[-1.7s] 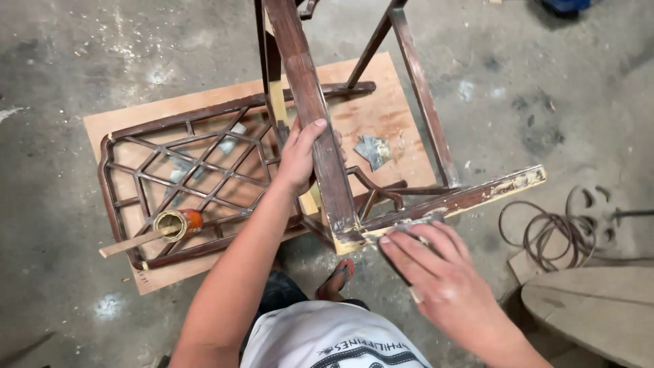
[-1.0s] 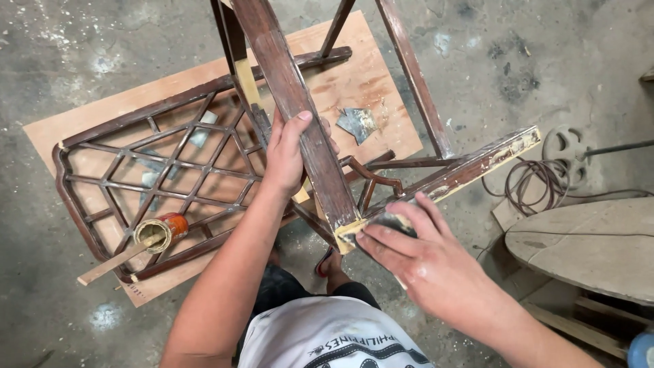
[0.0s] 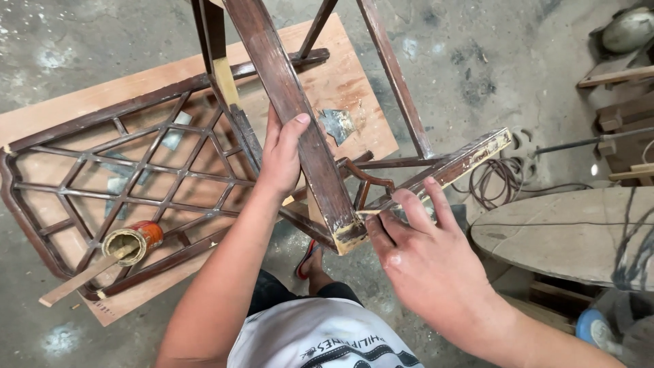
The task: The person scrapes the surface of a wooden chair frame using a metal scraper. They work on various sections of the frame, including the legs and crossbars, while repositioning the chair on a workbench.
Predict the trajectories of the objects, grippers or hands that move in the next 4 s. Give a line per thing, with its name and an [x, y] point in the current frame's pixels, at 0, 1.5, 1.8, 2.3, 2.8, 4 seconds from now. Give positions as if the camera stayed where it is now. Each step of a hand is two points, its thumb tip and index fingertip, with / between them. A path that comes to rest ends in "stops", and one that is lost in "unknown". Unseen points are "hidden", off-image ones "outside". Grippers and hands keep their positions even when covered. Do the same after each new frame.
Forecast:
dark metal scraper with yellow putty: [414, 215] [411, 223] [426, 236] [420, 223] [432, 240] [462, 287]
left hand: [301, 117]/[290, 91] [304, 117]/[299, 91] [303, 116]/[298, 90] [303, 116]/[295, 88] [306, 114]/[296, 85] [271, 279]/[270, 294]
right hand: [391, 246]/[375, 217] [385, 256]/[368, 224] [376, 266]/[368, 238] [415, 263]/[371, 231] [454, 263]/[418, 222] [468, 291]/[468, 281]

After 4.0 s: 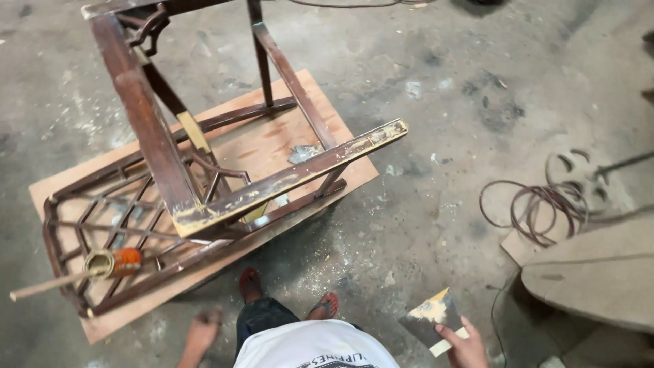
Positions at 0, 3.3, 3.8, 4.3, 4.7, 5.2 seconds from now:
dark metal scraper with yellow putty: [433, 320] hidden outside outside outside outside
blue-grey metal scraper: [305, 154] [317, 146] [406, 16] outside outside outside
left hand: [220, 305]/[222, 322] [316, 151]/[310, 152] [404, 18]/[399, 9] outside outside outside

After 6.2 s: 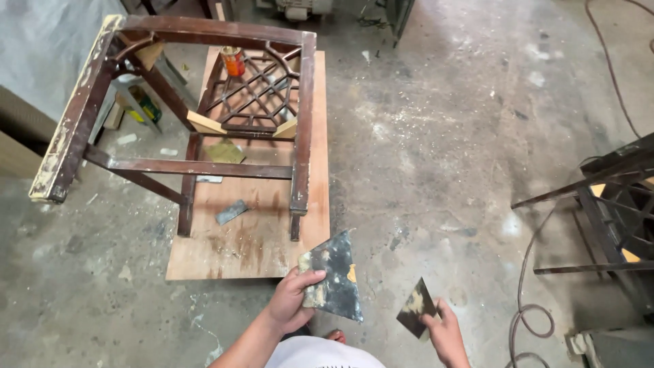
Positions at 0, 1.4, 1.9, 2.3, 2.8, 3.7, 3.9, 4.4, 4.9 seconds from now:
dark metal scraper with yellow putty: [418, 310] [344, 209] [411, 181] [388, 165] [344, 60] [329, 52] [325, 52] [334, 32] [326, 31]
blue-grey metal scraper: [332, 277] [282, 158] [291, 219] [306, 247] [320, 234] hidden hidden hidden hidden
left hand: [323, 274]/[322, 274] [273, 189]/[301, 164] [311, 177]/[290, 182] [312, 208]/[291, 202] [309, 200]/[292, 211] [308, 204]/[291, 214] [309, 207]/[292, 216] [312, 201]/[302, 199] [318, 198]/[305, 196]
right hand: [423, 318]/[425, 313] [356, 198]/[342, 184] [420, 174]/[409, 164] [395, 160]/[396, 153] [350, 70]/[341, 52] [333, 62]/[327, 41] [326, 59]/[323, 37] [352, 39]/[329, 33] [344, 36]/[321, 31]

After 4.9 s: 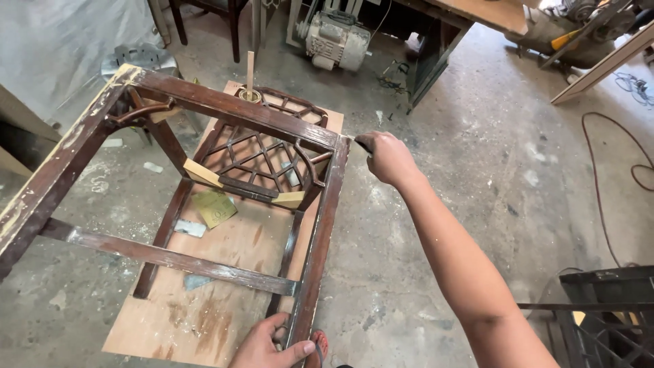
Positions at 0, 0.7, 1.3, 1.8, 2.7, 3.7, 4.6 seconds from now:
dark metal scraper with yellow putty: [362, 144] [352, 166] [354, 170] [352, 182] [359, 148] [372, 161] [345, 224]
left hand: [312, 340]/[295, 316] [312, 340]/[309, 319] [298, 339]/[299, 324] [298, 334]/[296, 320] [306, 335]/[310, 329] stops
right hand: [381, 156]/[357, 141] [367, 180]/[338, 159] [357, 184]/[353, 159] [351, 195]/[349, 170] [378, 161]/[354, 143] [375, 174]/[373, 148] [344, 230]/[340, 206]

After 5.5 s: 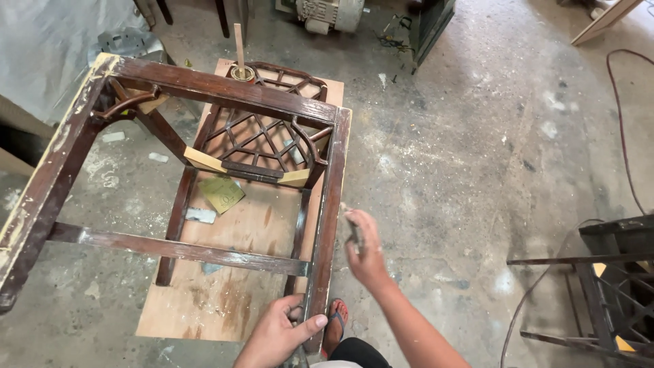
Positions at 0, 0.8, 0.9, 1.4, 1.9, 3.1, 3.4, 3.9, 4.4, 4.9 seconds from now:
dark metal scraper with yellow putty: [355, 231] [339, 205] [355, 187] [356, 205] [365, 170] [348, 257] [348, 254] [340, 300] [352, 233] [319, 280]
blue-grey metal scraper: [296, 360] outside outside outside outside outside outside outside [222, 279] [220, 281]
left hand: [324, 317]/[318, 302] [328, 318]/[326, 312] [327, 318]/[326, 312] [325, 317]/[325, 304] [320, 317]/[301, 297] [328, 317]/[331, 311] [327, 315]/[330, 299] [293, 305]/[307, 274] [282, 283]/[264, 255] [280, 281]/[260, 258]
right hand: [349, 238]/[345, 213] [363, 219]/[328, 199] [379, 203]/[350, 176] [365, 218]/[346, 201] [368, 179]/[365, 157] [350, 266]/[345, 256] [349, 263]/[345, 247] [340, 303]/[335, 284] [368, 262]/[351, 230] [343, 313]/[317, 280]

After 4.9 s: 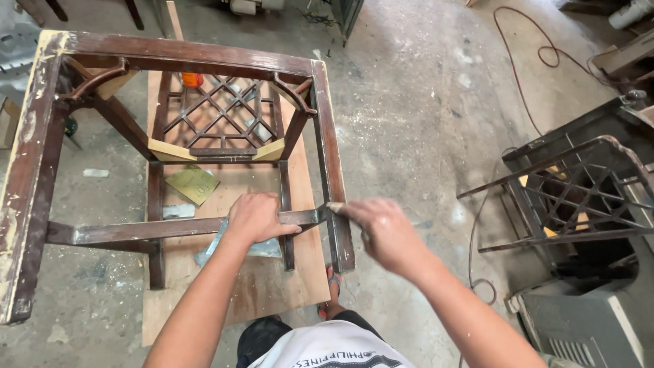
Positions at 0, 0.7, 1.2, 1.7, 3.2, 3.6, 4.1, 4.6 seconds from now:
dark metal scraper with yellow putty: [342, 210] [356, 245] [361, 209] [368, 245] [357, 232] [363, 266] [376, 286] [373, 266]
right hand: [371, 228]/[340, 211] [375, 273]/[335, 251] [362, 217]/[358, 200] [361, 253]/[359, 234] [381, 248]/[359, 233] [388, 296]/[363, 270] [384, 312]/[353, 292] [372, 269]/[365, 256]

